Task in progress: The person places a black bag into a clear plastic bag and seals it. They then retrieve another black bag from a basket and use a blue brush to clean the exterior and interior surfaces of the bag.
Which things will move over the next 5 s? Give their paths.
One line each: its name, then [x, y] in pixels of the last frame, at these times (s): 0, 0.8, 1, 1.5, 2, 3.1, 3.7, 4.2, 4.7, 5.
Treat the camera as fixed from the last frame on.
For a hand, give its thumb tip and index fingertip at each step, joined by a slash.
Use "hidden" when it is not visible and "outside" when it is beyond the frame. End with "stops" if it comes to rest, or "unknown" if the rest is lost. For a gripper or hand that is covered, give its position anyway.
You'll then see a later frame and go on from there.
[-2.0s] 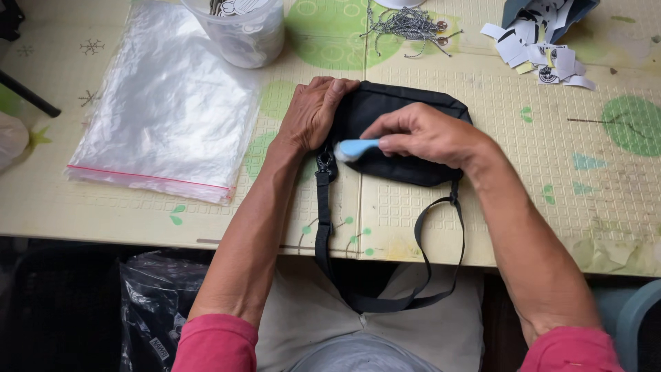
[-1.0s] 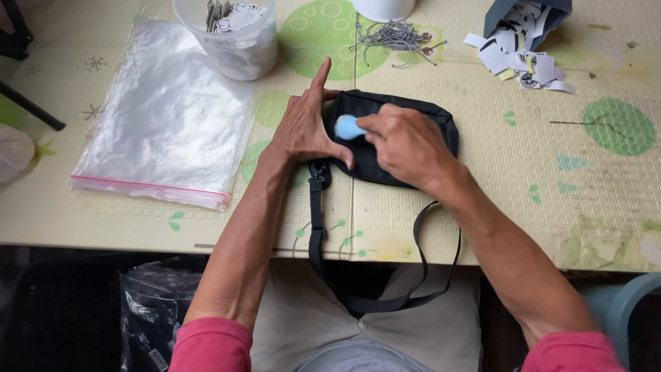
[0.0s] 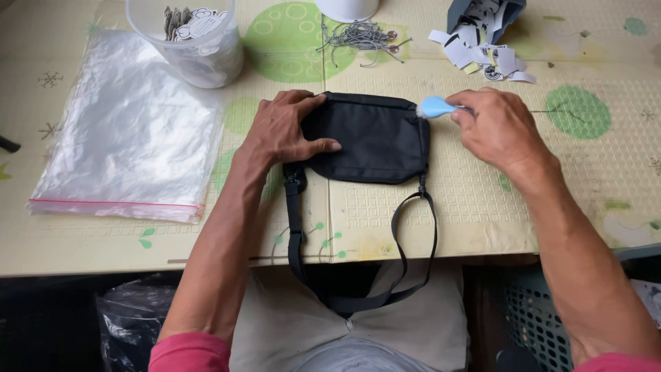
light blue brush: [441, 107] [415, 101] [410, 106] [405, 108] [403, 106] [350, 77] [316, 108] [350, 62] [326, 99] [334, 83]
left hand: [338, 147]/[323, 98] [358, 160]/[308, 84] [346, 133]/[306, 91] [324, 92]/[319, 88] [323, 145]/[319, 137] [323, 99]/[314, 95] [369, 149]/[347, 126] stops
right hand: [457, 116]/[446, 109] [423, 114]/[419, 98] [418, 121]/[416, 106] [412, 126]/[412, 119] [414, 123]/[410, 114] [345, 101]/[355, 88] [329, 109]/[321, 107] [358, 60]/[356, 58] [337, 92]/[334, 87] [353, 78]/[342, 80]

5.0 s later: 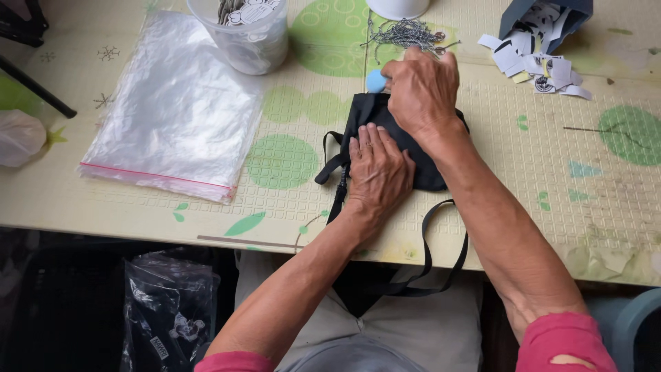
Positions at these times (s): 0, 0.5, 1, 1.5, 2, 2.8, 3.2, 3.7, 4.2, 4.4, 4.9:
light blue brush: [378, 81] [459, 148] [483, 97] [494, 110] [465, 162] [471, 180] [471, 185] [391, 174] [483, 188] [454, 181] [388, 177]
left hand: [405, 154]/[380, 127] [408, 156]/[375, 113] [449, 148]/[426, 99] [451, 148]/[426, 100] [431, 132]/[423, 104] [429, 180]/[424, 145] [405, 173]/[401, 172] [409, 138]/[400, 139] [403, 136]/[395, 141] stops
right hand: [398, 77]/[386, 78] [478, 149]/[469, 152] [500, 102]/[482, 98] [511, 118]/[495, 112] [480, 174]/[465, 167] [451, 214]/[482, 178] [473, 217]/[483, 182] [408, 198]/[395, 174] [486, 216]/[484, 191] [466, 205]/[462, 179] [399, 194]/[394, 175]

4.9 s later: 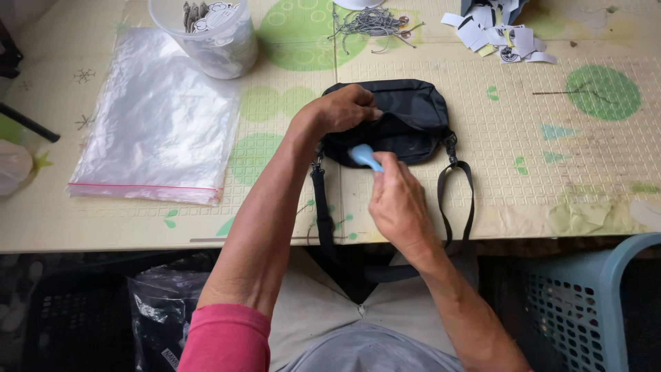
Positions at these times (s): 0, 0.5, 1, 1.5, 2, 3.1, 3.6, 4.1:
light blue brush: [367, 157] [390, 150] [373, 165] [345, 153] [414, 183] [478, 125] [461, 130] [455, 147]
left hand: [377, 115]/[372, 121] [380, 116]/[372, 122] [381, 116]/[374, 123] [379, 117]/[370, 125] [397, 126]/[377, 127] [441, 135]/[446, 120] [444, 139]/[443, 128] [440, 142]/[447, 128]
right hand: [379, 172]/[373, 154] [406, 172]/[393, 160] [390, 180]/[378, 163] [365, 170]/[351, 159] [430, 203]/[416, 181] [494, 134]/[483, 124] [475, 132]/[465, 133] [469, 141]/[457, 145]

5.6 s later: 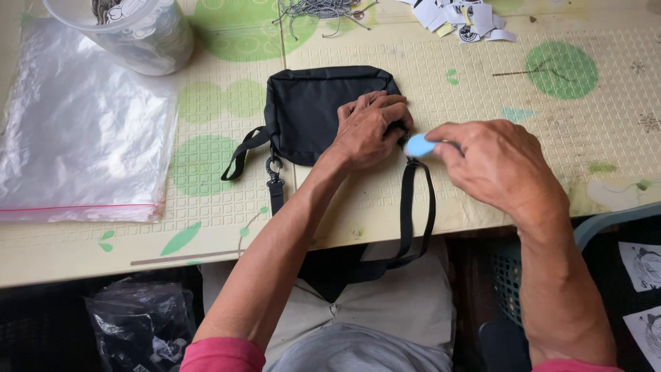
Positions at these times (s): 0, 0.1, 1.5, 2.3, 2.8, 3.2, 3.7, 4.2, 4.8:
light blue brush: [422, 146] [413, 147] [435, 130] [392, 139] [420, 131] [407, 144] [401, 153] [406, 137] [407, 161]
left hand: [402, 134]/[408, 129] [402, 134]/[408, 129] [363, 129]/[378, 127] [361, 123]/[374, 128] [374, 131]/[385, 122] [379, 153]/[381, 129] [378, 157]/[379, 130] [376, 162]/[370, 129] [376, 154]/[380, 133]
right hand: [422, 164]/[415, 159] [430, 151]/[420, 149] [440, 143]/[443, 120] [397, 149]/[390, 132] [428, 140]/[424, 125] [421, 155]/[411, 144] [413, 164]/[402, 154] [419, 154]/[409, 141] [422, 172]/[412, 161]

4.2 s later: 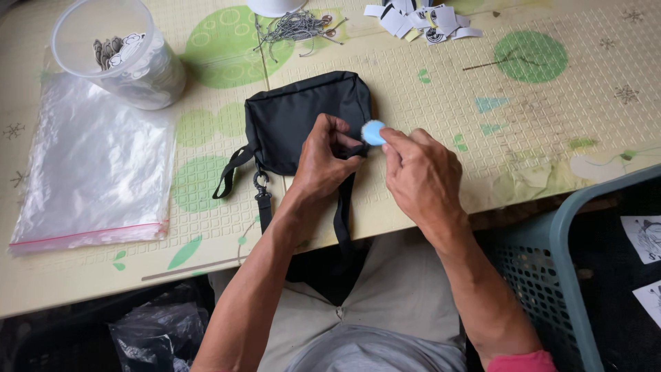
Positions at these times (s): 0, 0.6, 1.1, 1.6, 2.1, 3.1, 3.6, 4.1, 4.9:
light blue brush: [376, 133] [381, 155] [381, 136] [385, 146] [371, 129] [271, 160] [273, 137] [262, 176] [253, 166]
left hand: [355, 160]/[346, 131] [354, 153]/[356, 134] [357, 148]/[362, 135] [351, 137]/[351, 127] [398, 191]/[390, 151] [243, 170]/[268, 156] [247, 164]/[270, 155] [242, 164]/[267, 154] [243, 181]/[246, 149]
right hand: [390, 147]/[380, 137] [396, 164]/[386, 155] [393, 146]/[383, 135] [391, 155]/[386, 138] [378, 144]/[377, 123] [290, 172]/[280, 160] [283, 161]/[272, 144] [275, 188]/[266, 174] [267, 177]/[257, 164]

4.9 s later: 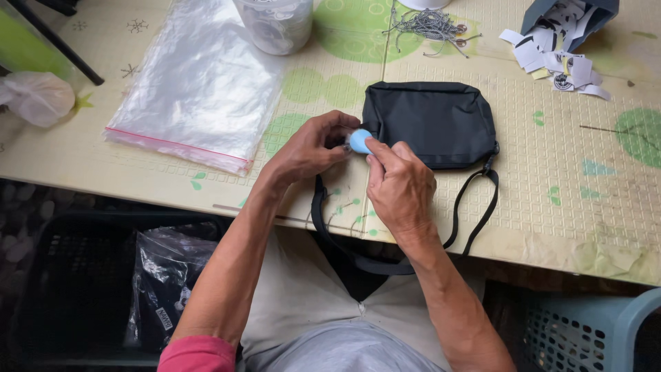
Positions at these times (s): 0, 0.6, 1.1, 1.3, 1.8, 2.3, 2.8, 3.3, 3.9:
light blue brush: [362, 143] [353, 157] [357, 140] [351, 173] [359, 137] [362, 148] [353, 167] [354, 176] [345, 159]
left hand: [347, 152]/[360, 124] [345, 167]/[330, 134] [348, 167]/[320, 128] [344, 165]/[322, 129] [342, 172]/[339, 155] [342, 170]/[347, 167] [332, 168]/[333, 148] [327, 164]/[337, 153] [325, 156]/[337, 145]
right hand: [372, 158]/[367, 142] [365, 166]/[357, 158] [368, 157]/[361, 142] [362, 182]/[354, 174] [375, 143]/[364, 138] [375, 158]/[368, 151] [363, 179]/[356, 170] [365, 185]/[358, 177] [356, 175]/[347, 161]

